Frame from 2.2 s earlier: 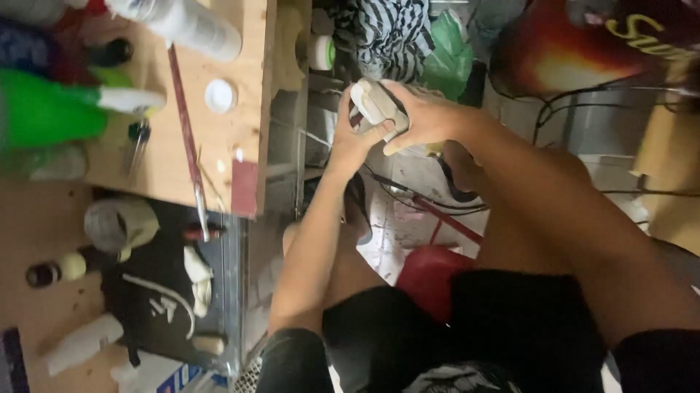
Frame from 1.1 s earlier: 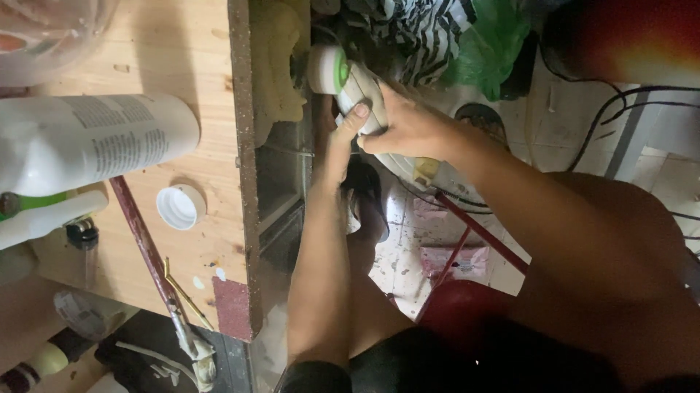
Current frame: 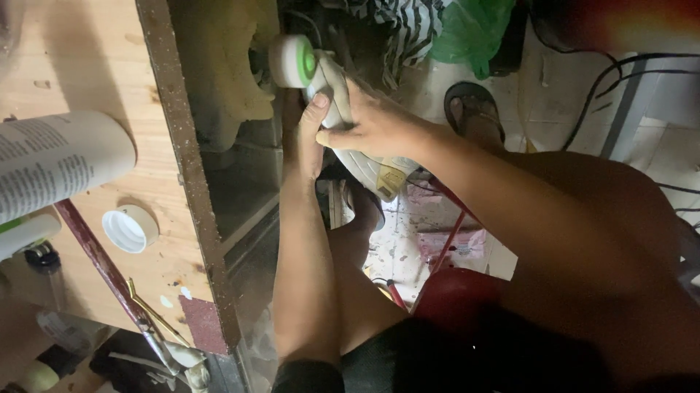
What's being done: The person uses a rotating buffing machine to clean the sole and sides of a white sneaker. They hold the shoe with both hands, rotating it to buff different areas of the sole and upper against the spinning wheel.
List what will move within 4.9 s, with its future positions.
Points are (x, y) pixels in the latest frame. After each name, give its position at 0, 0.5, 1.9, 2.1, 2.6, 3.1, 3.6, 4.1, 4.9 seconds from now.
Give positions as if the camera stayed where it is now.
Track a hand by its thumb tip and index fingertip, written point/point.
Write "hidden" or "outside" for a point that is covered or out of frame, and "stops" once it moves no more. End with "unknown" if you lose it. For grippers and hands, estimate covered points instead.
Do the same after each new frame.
white and grey sneaker: (353, 138) (353, 134) (343, 120) (349, 119) (358, 137) (355, 141) (352, 146) stops
left hand: (323, 93)/(323, 60) (326, 103)/(316, 62) (332, 114)/(318, 67) (336, 126)/(325, 73) (330, 116)/(326, 70) (316, 105)/(320, 67) (305, 106)/(323, 86) (302, 106)/(321, 86) (312, 108)/(333, 115)
right hand: (319, 136)/(321, 56) (320, 144)/(332, 89) (334, 155)/(327, 88) (343, 171)/(345, 64) (331, 136)/(329, 64) (317, 131)/(311, 61) (307, 133)/(321, 67) (303, 133)/(313, 69) (313, 132)/(319, 61)

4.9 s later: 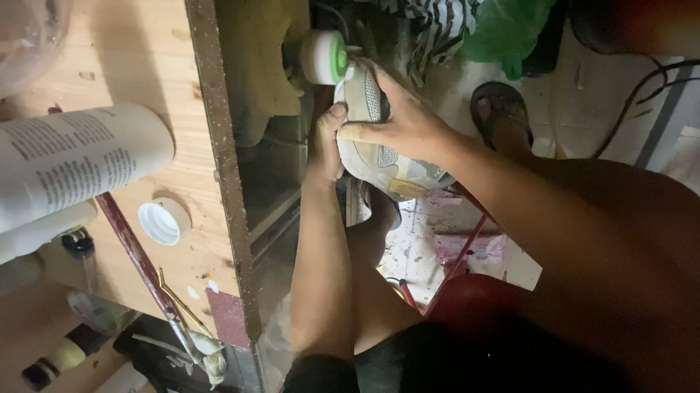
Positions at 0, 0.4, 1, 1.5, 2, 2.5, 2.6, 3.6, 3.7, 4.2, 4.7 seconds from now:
white and grey sneaker: (378, 145) (375, 143) (366, 145) (365, 149) (364, 104) (394, 139) (390, 138) (374, 142) stops
left hand: (341, 105)/(361, 113) (337, 104)/(361, 90) (332, 108)/(352, 93) (329, 112)/(352, 96) (383, 113)/(364, 76) (362, 110)/(355, 85) (360, 107)/(357, 81) (336, 92)/(351, 75) (338, 92)/(349, 70) (341, 97)/(355, 83) (339, 89)/(349, 75)
right hand: (343, 131)/(352, 58) (339, 130)/(353, 57) (334, 134)/(359, 60) (333, 137)/(356, 65) (363, 133)/(374, 54) (378, 105)/(375, 71) (379, 103)/(375, 69) (362, 97)/(378, 61) (363, 96)/(378, 61) (366, 100)/(384, 60) (360, 98)/(376, 60)

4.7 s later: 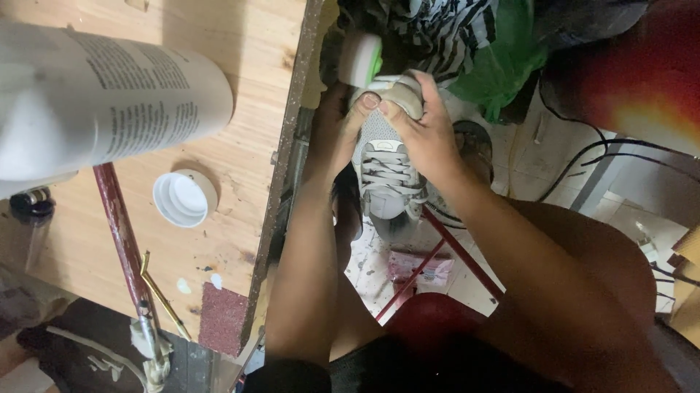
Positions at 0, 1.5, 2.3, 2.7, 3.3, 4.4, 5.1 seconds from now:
white and grey sneaker: (388, 154) (402, 171) (402, 172) (401, 174) (399, 172) (403, 165) (412, 162)
left hand: (376, 94)/(376, 82) (367, 92)/(371, 98) (366, 94)/(370, 99) (362, 97)/(369, 96) (362, 104)/(365, 96) (372, 105)/(372, 84) (386, 91)/(374, 116)
right hand: (384, 107)/(402, 74) (377, 100)/(387, 81) (375, 102)/(380, 84) (373, 104)/(381, 81) stops

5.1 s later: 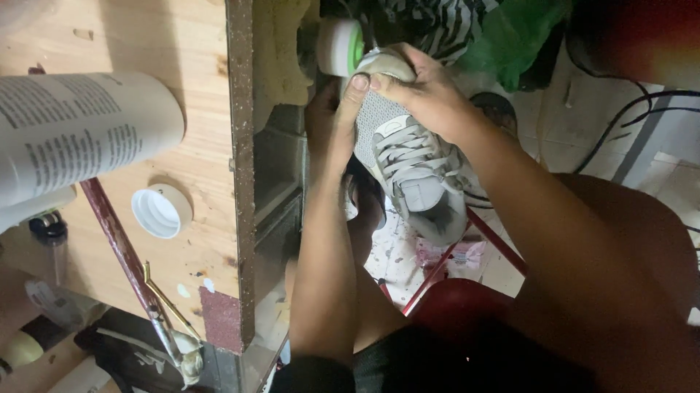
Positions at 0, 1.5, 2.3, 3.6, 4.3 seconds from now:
white and grey sneaker: (405, 148) (400, 138) (393, 154) (387, 165) (391, 153)
left hand: (363, 79)/(361, 106) (379, 91)/(375, 72) (366, 108)/(368, 84) (366, 129)/(360, 102) (362, 100)/(362, 75)
right hand: (371, 82)/(369, 66) (418, 65)/(394, 59) (402, 67)/(378, 53) (402, 85)/(375, 89) (402, 57)/(384, 61)

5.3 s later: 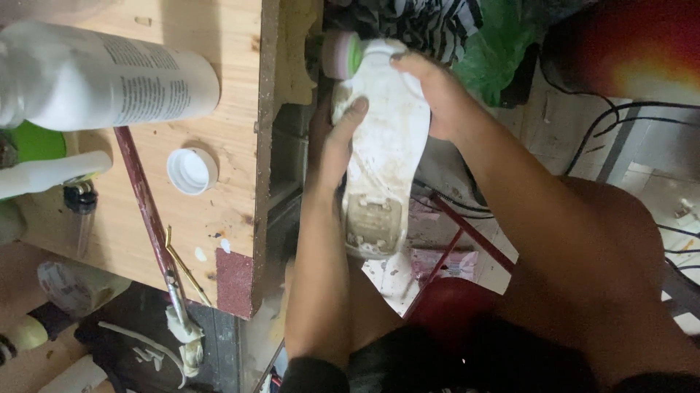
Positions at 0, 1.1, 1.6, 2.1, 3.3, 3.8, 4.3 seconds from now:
white and grey sneaker: (383, 147) (385, 140) (384, 148) (380, 159) (373, 167) (373, 177) (371, 175)
left hand: (361, 100)/(360, 94) (370, 85)/(367, 63) (370, 101)/(368, 95) (364, 114)/(361, 113) (354, 129)/(338, 105) (365, 145)/(328, 126) (367, 132)/(327, 116)
right hand: (392, 62)/(368, 64) (401, 52)/(373, 57) (395, 61)/(370, 75) (385, 68)/(371, 78) (375, 82)/(363, 94) (355, 101)/(355, 102) (358, 86)/(355, 93)

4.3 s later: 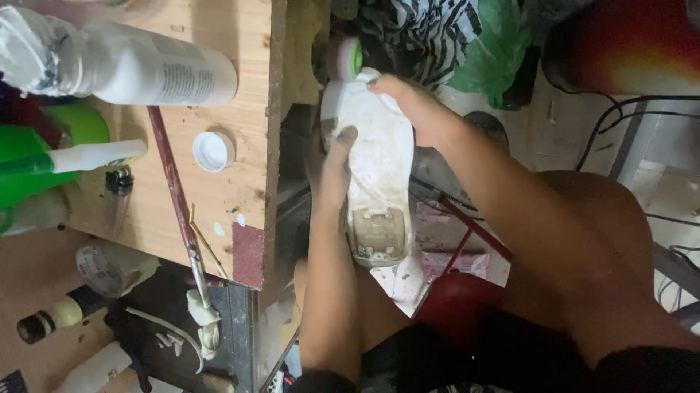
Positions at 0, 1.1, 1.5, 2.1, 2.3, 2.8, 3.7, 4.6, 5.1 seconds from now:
white and grey sneaker: (374, 166) (370, 176) (402, 169) (391, 130) (390, 124) (387, 105) (395, 106) (383, 112) (387, 108)
left hand: (368, 123)/(334, 114) (348, 142)/(341, 117) (353, 142)/(344, 109) (372, 121)/(361, 104) (373, 120)/(359, 99) (372, 92)/(372, 78) (367, 106)/(369, 87) (354, 115)/(363, 105) (370, 112)/(364, 94)
right hand: (360, 85)/(359, 94) (380, 93)/(361, 110) (406, 125)/(387, 103) (390, 172)/(408, 77) (400, 159)/(400, 70) (397, 132)/(393, 45) (400, 138)/(384, 45) (389, 151)/(370, 59) (397, 148)/(384, 52)

